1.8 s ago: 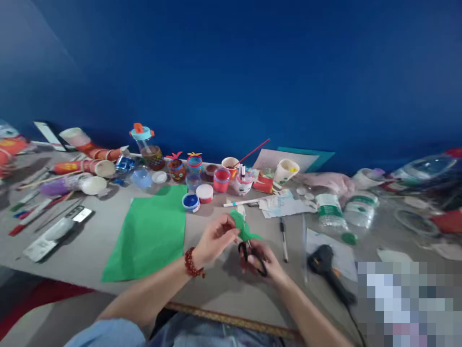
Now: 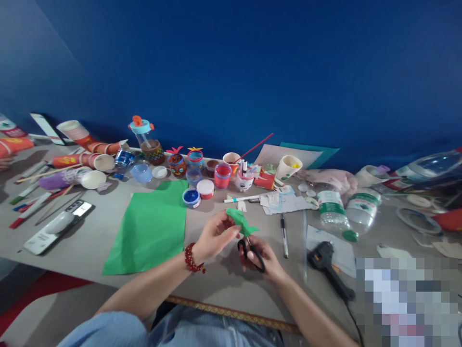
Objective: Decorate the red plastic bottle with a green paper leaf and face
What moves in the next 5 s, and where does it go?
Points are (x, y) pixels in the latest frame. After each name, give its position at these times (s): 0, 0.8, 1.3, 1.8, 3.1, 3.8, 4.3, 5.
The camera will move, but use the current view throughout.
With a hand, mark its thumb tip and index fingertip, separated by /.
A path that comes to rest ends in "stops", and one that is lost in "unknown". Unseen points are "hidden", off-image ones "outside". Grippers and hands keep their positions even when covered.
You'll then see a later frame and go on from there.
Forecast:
left hand: (242, 227)/(238, 228) (242, 227)/(239, 226) (243, 227)/(239, 226) (241, 226)/(236, 228) (239, 224)/(235, 228) (234, 218)/(235, 225) stops

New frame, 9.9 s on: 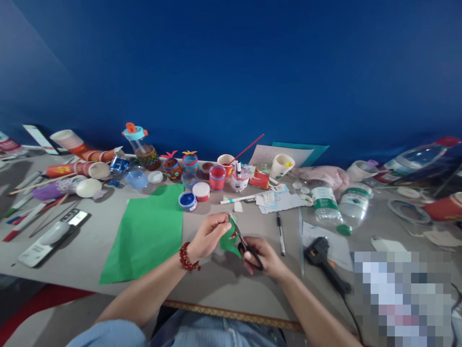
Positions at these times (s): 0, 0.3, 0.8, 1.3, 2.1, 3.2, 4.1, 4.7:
black-handled scissors: (244, 244) (244, 244) (244, 244) (245, 244) (247, 243) (259, 227) (266, 227) (258, 230)
green paper leaf: (229, 231) (229, 231) (228, 231) (228, 231) (227, 230) (239, 234) (242, 229) (235, 225)
left hand: (231, 223)/(224, 235) (231, 222)/(224, 234) (231, 222)/(226, 236) (231, 221)/(227, 236) (230, 220)/(225, 234) (237, 225)/(234, 230) (239, 233)/(235, 233) (238, 228)/(234, 229)
right hand: (245, 254)/(246, 257) (244, 253)/(247, 258) (244, 254)/(250, 257) (244, 254)/(250, 256) (244, 251)/(252, 256) (243, 236)/(249, 230) (250, 233)/(256, 228) (250, 232)/(250, 233)

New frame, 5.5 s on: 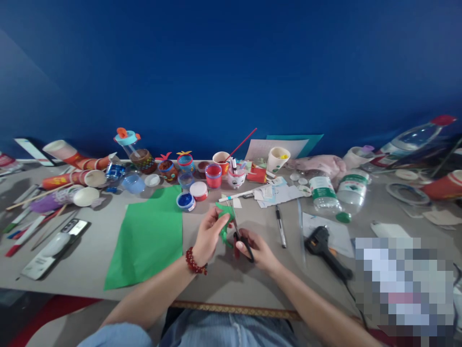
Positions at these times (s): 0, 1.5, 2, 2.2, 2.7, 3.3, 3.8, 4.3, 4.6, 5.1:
black-handled scissors: hidden (239, 236) (239, 236) (239, 236) (239, 236) (239, 235) (246, 229) (252, 231) (252, 240) (263, 265)
green paper leaf: (225, 214) (226, 214) (226, 214) (226, 213) (226, 213) (226, 212) (226, 212) (228, 211) (231, 215) (238, 219)
left hand: (229, 215)/(227, 215) (230, 215)/(228, 215) (230, 215)/(228, 216) (230, 215)/(228, 216) (230, 215)/(228, 215) (230, 215)/(228, 216) (230, 214)/(229, 215) (232, 218)/(230, 213) (235, 221)/(232, 217) (236, 225)/(235, 223)

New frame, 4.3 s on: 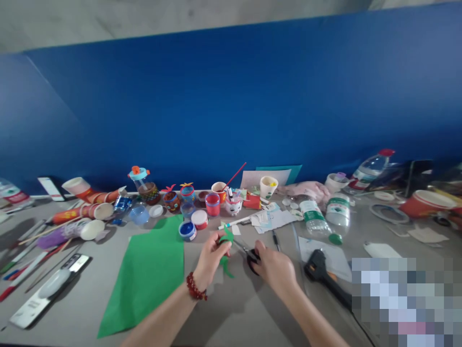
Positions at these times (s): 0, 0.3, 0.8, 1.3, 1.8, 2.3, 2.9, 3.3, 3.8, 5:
black-handled scissors: (250, 254) (250, 262) (256, 275) stops
green paper leaf: (227, 236) (230, 240) (237, 245) (245, 230) (250, 224) (242, 230) (239, 233) (240, 232) (239, 232) (235, 231)
red plastic bottle piece: (212, 203) (212, 203) (212, 203) (213, 205) (217, 219) (241, 257) (241, 258) (240, 257) (239, 257) (236, 255)
left hand: (231, 243)/(229, 239) (234, 246)/(232, 243) (235, 250)/(234, 248) (217, 204)/(206, 189) (220, 225)/(203, 195) (246, 270)/(234, 227) (247, 274)/(238, 237) (247, 271)/(237, 236) (243, 264)/(233, 235) (243, 259)/(232, 235)
right hand: (255, 261)/(257, 253) (256, 266)/(256, 265) (242, 245)/(247, 246) (249, 233)/(251, 236) (257, 228)/(258, 234) (250, 234)/(250, 236) (249, 237)/(248, 238) (249, 236)/(249, 236) (249, 236)/(247, 238) (247, 238)/(242, 237)

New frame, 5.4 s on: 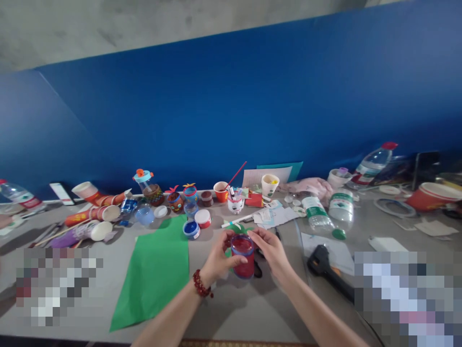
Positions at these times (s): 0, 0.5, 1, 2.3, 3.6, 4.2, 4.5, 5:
red plastic bottle piece: (243, 256) (244, 257) (245, 257) (242, 250) (222, 230) (221, 223) stops
black hot glue gun: (326, 269) (326, 269) (326, 269) (326, 269) (326, 269) (326, 269) (327, 269) (328, 255)
left hand: (247, 261)/(238, 236) (248, 262)/(239, 235) (247, 261)/(240, 236) (246, 259)/(236, 228) (230, 236)/(227, 223) (234, 236)/(234, 237) stops
right hand: (248, 231)/(249, 238) (248, 231)/(250, 240) (249, 231)/(252, 241) (253, 229)/(256, 239) (254, 232)/(257, 242) (312, 263)/(312, 250) (333, 279)/(331, 271) (330, 260)/(313, 255)

